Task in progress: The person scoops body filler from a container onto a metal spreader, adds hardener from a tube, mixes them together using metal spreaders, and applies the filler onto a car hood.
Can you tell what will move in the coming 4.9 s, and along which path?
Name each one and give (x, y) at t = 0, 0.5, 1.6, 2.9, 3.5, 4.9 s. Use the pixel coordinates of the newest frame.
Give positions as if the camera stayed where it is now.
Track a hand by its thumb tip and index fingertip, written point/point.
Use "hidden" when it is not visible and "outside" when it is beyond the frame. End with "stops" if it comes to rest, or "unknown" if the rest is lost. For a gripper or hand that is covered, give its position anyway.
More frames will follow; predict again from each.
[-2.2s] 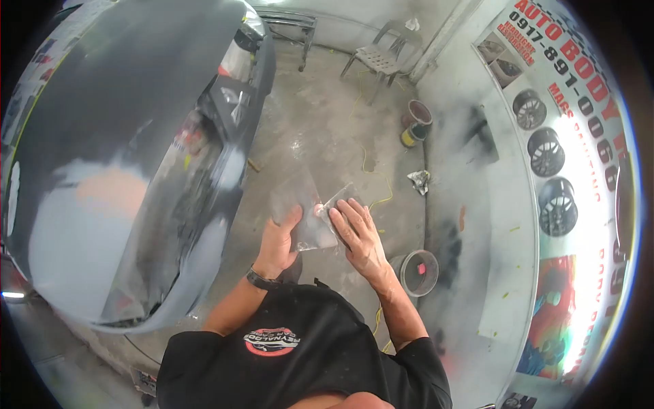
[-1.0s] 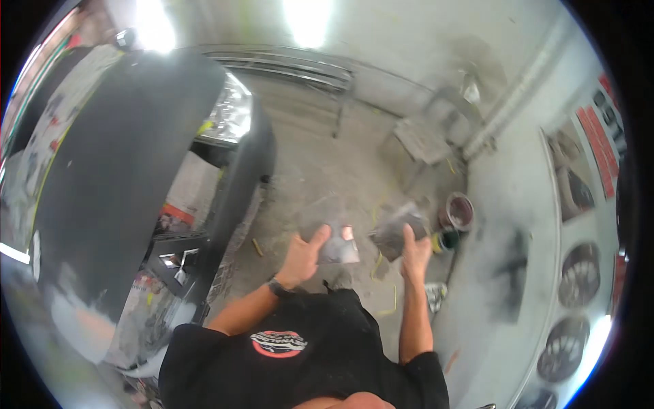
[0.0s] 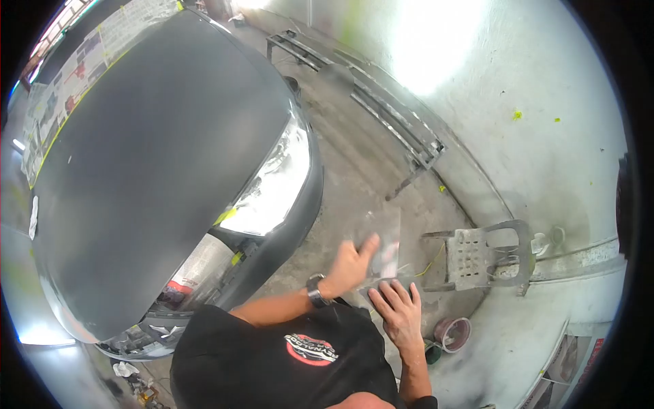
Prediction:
metal spreader with pink filler: (377, 243) (383, 199) (274, 381) outside outside outside
metal spreader with dark grip: (388, 288) (412, 212) (315, 378) (196, 401) outside outside
left hand: (374, 239)/(371, 261) (384, 196)/(388, 197) (262, 397)/(262, 377) outside outside outside
right hand: (384, 308)/(374, 291) (421, 230)/(407, 209) (348, 371)/(325, 396) (211, 395)/outside outside outside

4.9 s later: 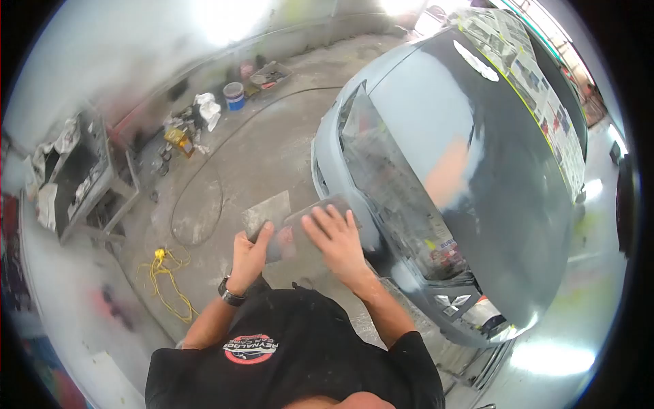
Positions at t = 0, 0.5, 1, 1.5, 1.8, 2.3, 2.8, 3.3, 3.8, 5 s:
metal spreader with pink filler: (270, 226) (221, 141) (231, 159) (234, 138) (236, 119) (239, 120) (229, 122) (236, 139) (243, 149) (259, 160)
metal spreader with dark grip: (322, 222) (253, 154) (239, 157) (260, 165) (251, 132) (297, 151) (268, 135) (262, 158) (265, 189) (321, 187)
left hand: (269, 224)/(267, 244) (214, 162)/(215, 136) (224, 143)/(237, 148) (231, 140)/(232, 140) (231, 108)/(249, 115) (234, 111)/(244, 114) (230, 117)/(241, 123) (230, 132)/(238, 137) (238, 149)/(238, 144) (255, 152)/(263, 154)
right hand: (323, 241)/(307, 218) (262, 185)/(252, 149) (246, 169)/(238, 141) (242, 191)/(233, 167) (243, 163)/(229, 132) (292, 174)/(284, 145) (260, 156)/(256, 133) (261, 187)/(255, 150) (248, 206)/(243, 183) (321, 180)/(324, 186)

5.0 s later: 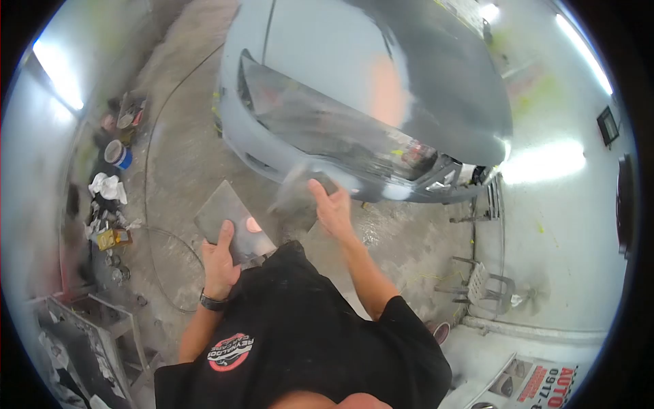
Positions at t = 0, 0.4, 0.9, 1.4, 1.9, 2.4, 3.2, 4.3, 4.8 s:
metal spreader with pink filler: (234, 222) (225, 221) (225, 202) (254, 166) (316, 125) (342, 120) (274, 165) (281, 153) (291, 148)
metal spreader with dark grip: (305, 194) (264, 211) (277, 218) (288, 201) (385, 143) (383, 142) (386, 61) (382, 56) (394, 89)
left hand: (226, 221)/(229, 212) (221, 218)/(236, 222) (228, 211)/(227, 226) (255, 173)/(268, 163) (318, 130)/(323, 126) (346, 123)/(349, 126) (270, 162)/(273, 160) (277, 150)/(280, 149) (288, 146)/(291, 144)
right hand: (302, 191)/(303, 189) (283, 222)/(263, 208) (278, 254)/(251, 240) (299, 233)/(281, 217) (379, 173)/(375, 146) (383, 170)/(371, 146) (404, 61)/(386, 54) (401, 61)/(383, 52) (396, 95)/(383, 81)

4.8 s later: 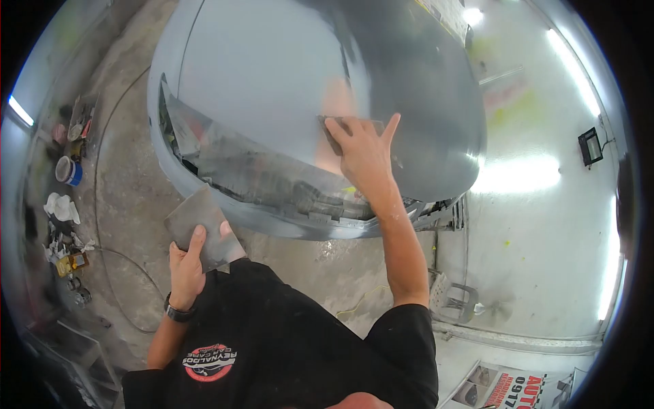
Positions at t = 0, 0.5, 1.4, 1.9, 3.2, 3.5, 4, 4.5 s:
metal spreader with pink filler: (204, 228) (219, 209) (201, 173) (193, 196) (200, 192) (200, 195) (209, 193) (219, 192)
metal spreader with dark grip: (345, 133) (335, 188) (320, 187) (341, 85) (356, 112) (354, 82) (362, 122) (346, 192)
left hand: (199, 229)/(205, 220) (213, 210)/(218, 200) (201, 179)/(203, 166) (178, 198)/(187, 189) (188, 193)/(196, 185) (188, 198)/(196, 190) (197, 196)/(204, 187) (205, 191)/(213, 181)
right hand: (348, 142)/(332, 122) (323, 195)/(320, 169) (320, 203)/(295, 187) (365, 89)/(341, 77) (376, 124)/(355, 103) (372, 87)/(348, 76) (364, 134)/(344, 119) (336, 203)/(329, 179)

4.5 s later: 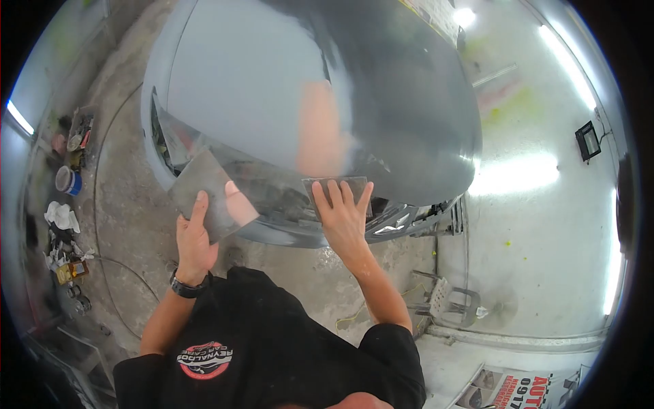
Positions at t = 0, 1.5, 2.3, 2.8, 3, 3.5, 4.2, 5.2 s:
metal spreader with pink filler: (213, 196) (202, 194) (221, 192) (241, 184) (242, 183) (213, 180) (210, 189) (216, 188)
metal spreader with dark grip: (335, 195) (331, 99) (338, 188) (325, 196) (314, 199) (339, 101) (335, 98) (346, 163)
left hand: (199, 195)/(207, 186) (191, 195)/(199, 187) (214, 197)/(219, 186) (237, 181)/(244, 172) (245, 184)/(253, 177) (211, 186)/(215, 177) (204, 193)/(213, 186) (210, 191)/(218, 184)
right hand: (327, 207)/(318, 183) (351, 104)/(328, 94) (331, 197)/(323, 173) (325, 216)/(312, 189) (312, 221)/(293, 194) (361, 112)/(336, 94) (355, 103)/(329, 95) (341, 173)/(325, 152)

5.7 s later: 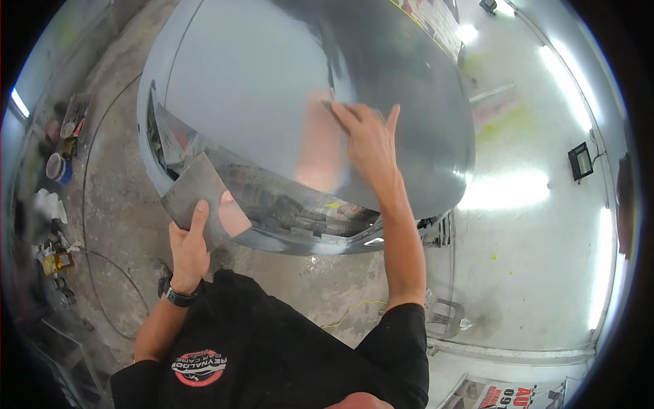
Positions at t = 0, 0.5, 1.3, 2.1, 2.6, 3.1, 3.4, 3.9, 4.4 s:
metal spreader with pink filler: (205, 201) (207, 200) (205, 203) (211, 203) (211, 204) (212, 206) (214, 203) (229, 205) (237, 210)
metal spreader with dark grip: (338, 116) (343, 134) (339, 95) (343, 130) (341, 147) (339, 93) (342, 142) (330, 204) (353, 170)
left hand: (201, 205)/(206, 196) (204, 202)/(212, 197) (202, 206)/(206, 198) (207, 205)/(214, 199) (206, 207)/(212, 201) (207, 206)/(214, 201) (210, 205)/(217, 200) (227, 207)/(233, 201) (235, 210)/(239, 201)
right hand: (355, 124)/(338, 106) (343, 144)/(325, 126) (348, 102)/(331, 87) (356, 142)/(342, 118) (338, 158)/(325, 135) (352, 100)/(340, 85) (338, 153)/(328, 133) (317, 212)/(316, 189) (361, 180)/(358, 157)

